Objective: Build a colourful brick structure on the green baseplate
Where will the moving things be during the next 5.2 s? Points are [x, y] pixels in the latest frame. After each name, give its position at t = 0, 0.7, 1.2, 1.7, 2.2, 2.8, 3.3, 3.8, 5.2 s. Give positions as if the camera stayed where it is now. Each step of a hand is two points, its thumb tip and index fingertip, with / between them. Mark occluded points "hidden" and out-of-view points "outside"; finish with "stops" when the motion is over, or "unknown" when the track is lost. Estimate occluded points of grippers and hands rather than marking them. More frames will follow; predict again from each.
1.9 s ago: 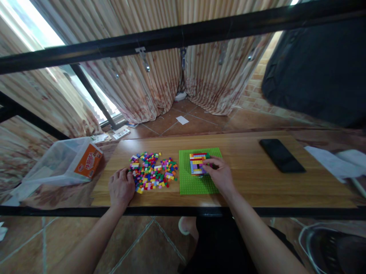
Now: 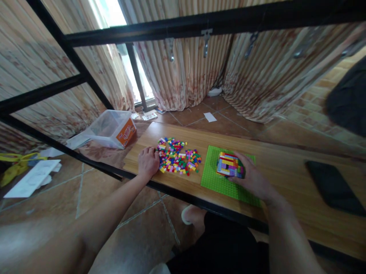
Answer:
small red brick: hidden [197, 166] [197, 167] [199, 164] [230, 155] [236, 165] [229, 167] [239, 161] hidden
right hand: [230, 175]/[233, 153] [200, 167]/[195, 164] [199, 167]/[196, 166] [199, 166]/[197, 165] [231, 158]/[226, 154] [238, 165]/[235, 165] [232, 167]/[227, 170] [240, 161]/[241, 158] [248, 162]/[242, 160]

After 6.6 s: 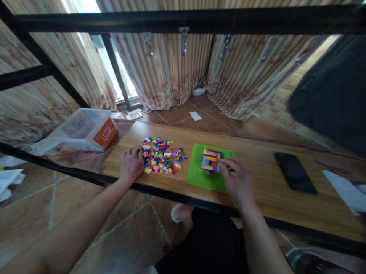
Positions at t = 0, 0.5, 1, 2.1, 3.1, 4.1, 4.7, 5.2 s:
small dark red brick: hidden hidden hidden hidden [174, 173] [181, 164] [232, 158] [217, 162]
right hand: [219, 163]/[216, 162] [221, 162]/[218, 162] [221, 163]/[217, 163] [222, 163]/[224, 160] [177, 176]/[175, 172] [183, 168]/[179, 167] [233, 160]/[230, 157] [219, 164]/[215, 164]

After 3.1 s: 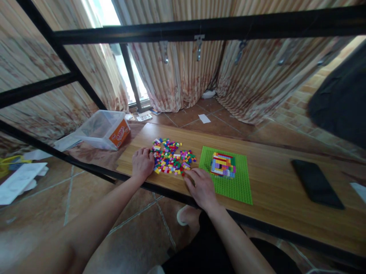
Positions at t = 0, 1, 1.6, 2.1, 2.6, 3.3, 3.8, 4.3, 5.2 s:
small dark red brick: [183, 174] [190, 166] [244, 162] [227, 166] [227, 167] [225, 167] [225, 167] [228, 167] [228, 167]
right hand: [186, 177]/[184, 173] [192, 170]/[188, 169] [245, 165]/[241, 161] [230, 168]/[226, 168] [230, 167]/[225, 169] [229, 168]/[224, 168] [229, 168]/[226, 168] [234, 167]/[234, 167] [232, 166]/[234, 165]

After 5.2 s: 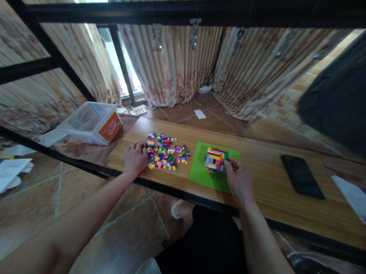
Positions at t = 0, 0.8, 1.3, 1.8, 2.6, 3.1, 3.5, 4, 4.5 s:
small yellow brick: [186, 162] [186, 162] [186, 162] [186, 163] [226, 162] [224, 164] stops
right hand: [226, 161]/[227, 160] [222, 160]/[227, 159] [221, 161]/[219, 158] [186, 164]/[183, 162] [227, 162]/[223, 162] [225, 164]/[222, 165] [226, 163]/[223, 165] [226, 163]/[221, 165] [224, 163]/[220, 165]

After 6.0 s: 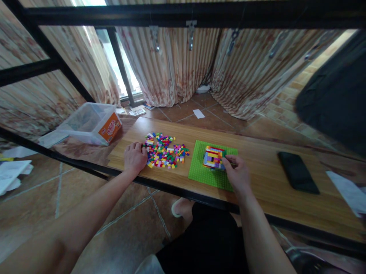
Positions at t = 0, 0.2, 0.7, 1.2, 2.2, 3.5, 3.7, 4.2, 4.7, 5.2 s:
small blue brick: hidden hidden hidden hidden hidden hidden hidden hidden [193, 169] [220, 168]

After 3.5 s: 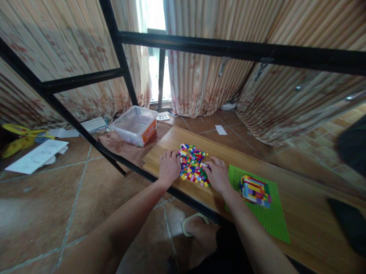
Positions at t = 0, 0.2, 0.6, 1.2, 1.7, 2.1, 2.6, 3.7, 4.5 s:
small blue brick: hidden hidden hidden [233, 192] [263, 199] [249, 193] [250, 193] hidden hidden
right hand: [204, 167]/[203, 166] [208, 166]/[207, 168] [200, 163]/[196, 163] [236, 195]/[231, 193] [267, 203]/[261, 201] [252, 195]/[249, 197] [254, 194]/[248, 196] [250, 187]/[261, 182] [203, 155]/[199, 152]

